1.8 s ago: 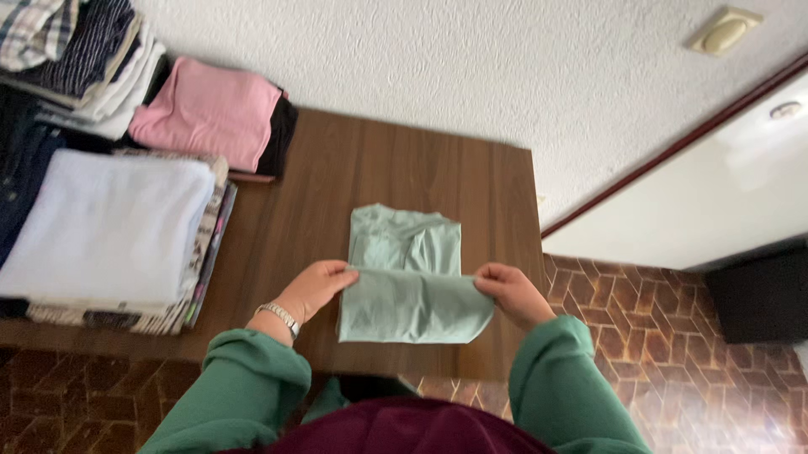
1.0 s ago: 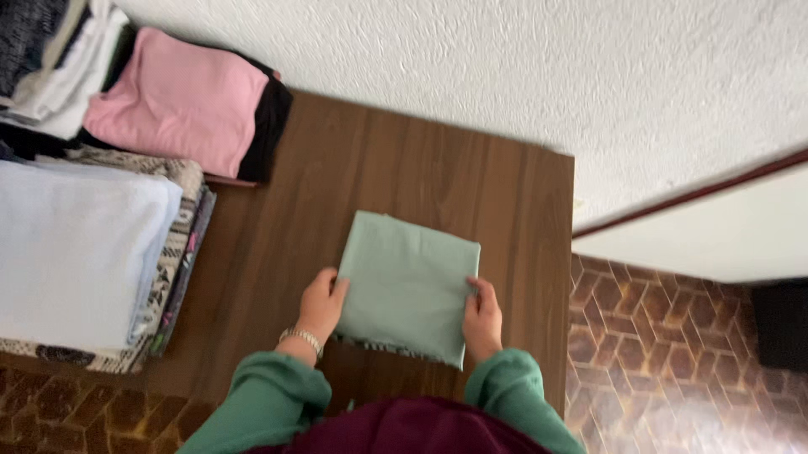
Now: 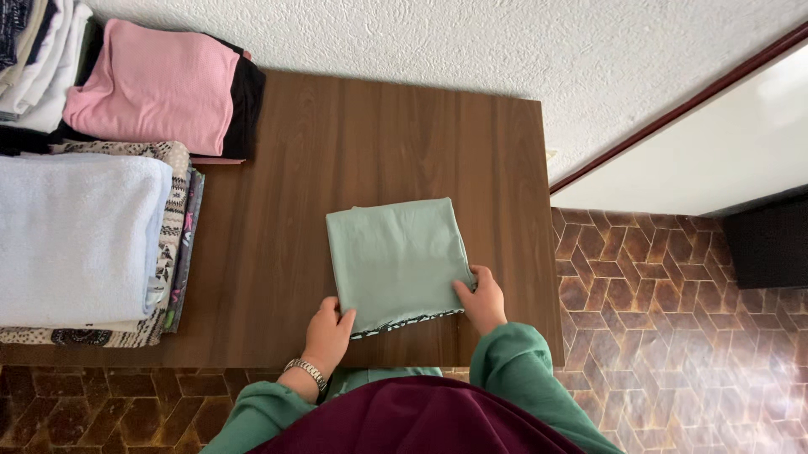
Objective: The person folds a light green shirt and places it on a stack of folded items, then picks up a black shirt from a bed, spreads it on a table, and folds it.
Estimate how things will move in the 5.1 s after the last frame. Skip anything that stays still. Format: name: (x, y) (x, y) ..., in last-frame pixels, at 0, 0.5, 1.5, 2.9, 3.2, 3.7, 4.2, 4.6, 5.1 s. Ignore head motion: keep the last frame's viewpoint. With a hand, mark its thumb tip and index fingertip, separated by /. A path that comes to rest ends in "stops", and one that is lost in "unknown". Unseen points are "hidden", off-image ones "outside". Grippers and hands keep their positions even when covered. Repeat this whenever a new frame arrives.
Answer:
light green printed T-shirt: (398, 266) (395, 269) (398, 269) (402, 274) (423, 286) (468, 258) (397, 295) (393, 290) (391, 298)
left hand: (355, 311)/(344, 304) (348, 304)/(344, 306) (350, 312)/(350, 320) (390, 331)/(391, 290) (393, 339)/(394, 305) (338, 329)/(347, 321) (345, 353)/(336, 333) (350, 344)/(340, 330) (359, 346)/(348, 336)
right hand: (454, 285)/(470, 269) (460, 282)/(461, 280) (479, 297)/(480, 300) (452, 282)/(447, 278) (469, 288)/(465, 278) (418, 282)/(420, 253) (439, 329)/(441, 298) (422, 297)/(415, 281) (350, 258)/(352, 256)

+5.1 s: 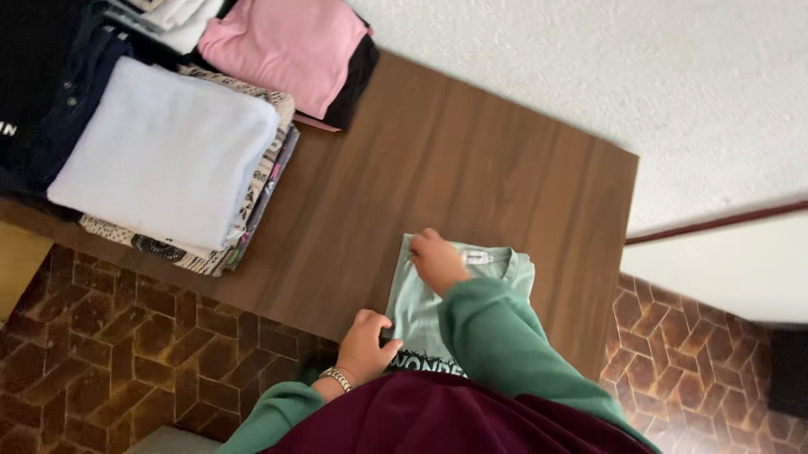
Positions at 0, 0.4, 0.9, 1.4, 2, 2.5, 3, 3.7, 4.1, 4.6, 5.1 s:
light green printed T-shirt: (442, 306) (436, 315) (444, 312) (452, 322) (451, 318) (454, 312) (456, 311) (463, 312) (462, 318) (450, 357) (445, 355)
left hand: (398, 341)/(389, 329) (391, 347)/(381, 354) (380, 340)/(373, 343) (385, 341)/(371, 345) (380, 337)/(370, 348) (434, 309)/(434, 267) (426, 257)/(428, 232) (411, 241)/(400, 247) (410, 348)/(395, 337) (389, 341)/(367, 359) (381, 349)/(374, 364)
right hand: (415, 256)/(417, 255) (410, 252)/(412, 254) (415, 240)/(411, 235) (526, 296)/(522, 296) (527, 274)/(524, 271) (472, 337)/(489, 307) (482, 348)/(490, 318) (515, 349)/(529, 325) (509, 350)/(534, 330) (501, 384)/(495, 385) (496, 362)/(492, 362)

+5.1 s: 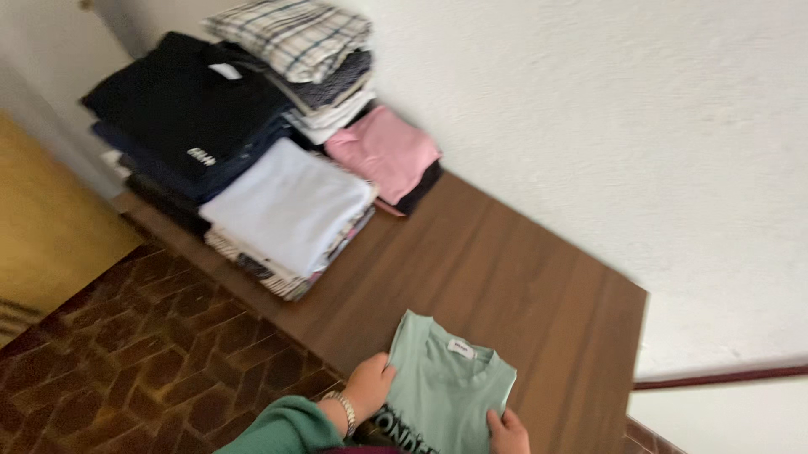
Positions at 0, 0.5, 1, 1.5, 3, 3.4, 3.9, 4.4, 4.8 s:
light green printed T-shirt: (444, 391) (339, 311) (215, 241) (189, 101) (199, 117) (200, 117) (164, 100) (159, 99) (149, 89)
left hand: (392, 367)/(384, 379) (257, 274)/(255, 294) (110, 182)/(146, 189) (103, 71)/(106, 75) (192, 102)/(203, 71) (194, 105)/(206, 73) (145, 119)/(161, 86) (118, 178)/(132, 139) (110, 130)/(117, 98)
right hand: (489, 413)/(486, 415) (395, 316)/(398, 305) (280, 245)/(288, 237) (229, 139)/(247, 127) (205, 107)/(234, 86) (201, 107)/(232, 86) (149, 161)/(174, 137) (168, 210)/(172, 174) (118, 144)/(134, 120)

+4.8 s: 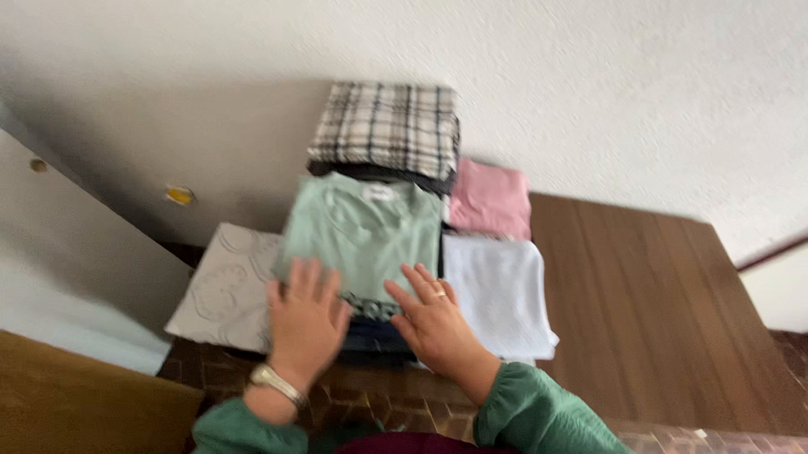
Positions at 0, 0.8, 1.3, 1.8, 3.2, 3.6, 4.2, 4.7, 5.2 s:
light green printed T-shirt: (362, 247) (350, 255) (353, 255) (355, 260) (361, 267) (364, 257) stops
left hand: (347, 306)/(334, 271) (282, 279)/(274, 260) (291, 272)/(273, 279) (278, 273)/(269, 274) (357, 215)/(339, 185) (322, 126)/(323, 138) (391, 142)/(389, 125) (387, 135)/(383, 125) (380, 135)/(383, 106)
right hand: (393, 319)/(386, 286) (314, 202)/(310, 186) (310, 181)/(312, 181) (307, 189)/(318, 192) (374, 209)/(394, 197) (409, 158)/(410, 179) (400, 137)/(416, 129) (401, 143)/(412, 132) (477, 228)/(493, 213)

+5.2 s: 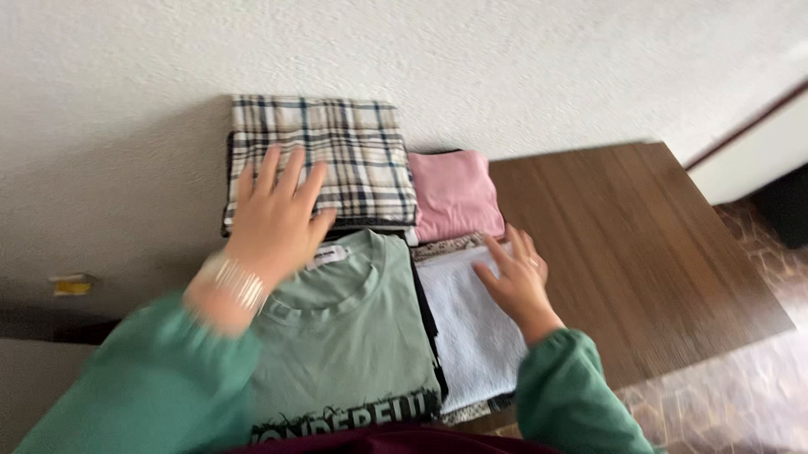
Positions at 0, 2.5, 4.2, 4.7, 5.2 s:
left hand: (333, 209)/(321, 166) (702, 426)/(736, 389) unknown

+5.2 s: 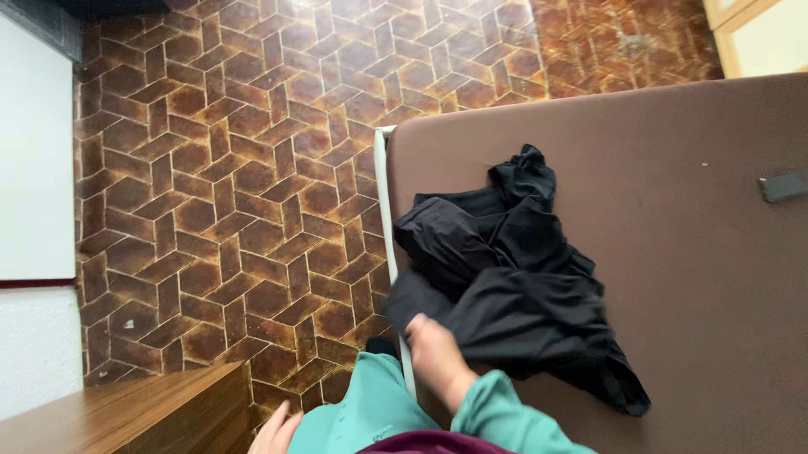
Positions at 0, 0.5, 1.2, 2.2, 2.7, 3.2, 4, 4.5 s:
black shirt: (511, 322) outside outside hidden outside outside outside outside
left hand: outside/(301, 410) outside outside outside outside outside outside outside
right hand: (417, 339)/(410, 335) outside (237, 440)/(228, 427) outside outside outside outside outside

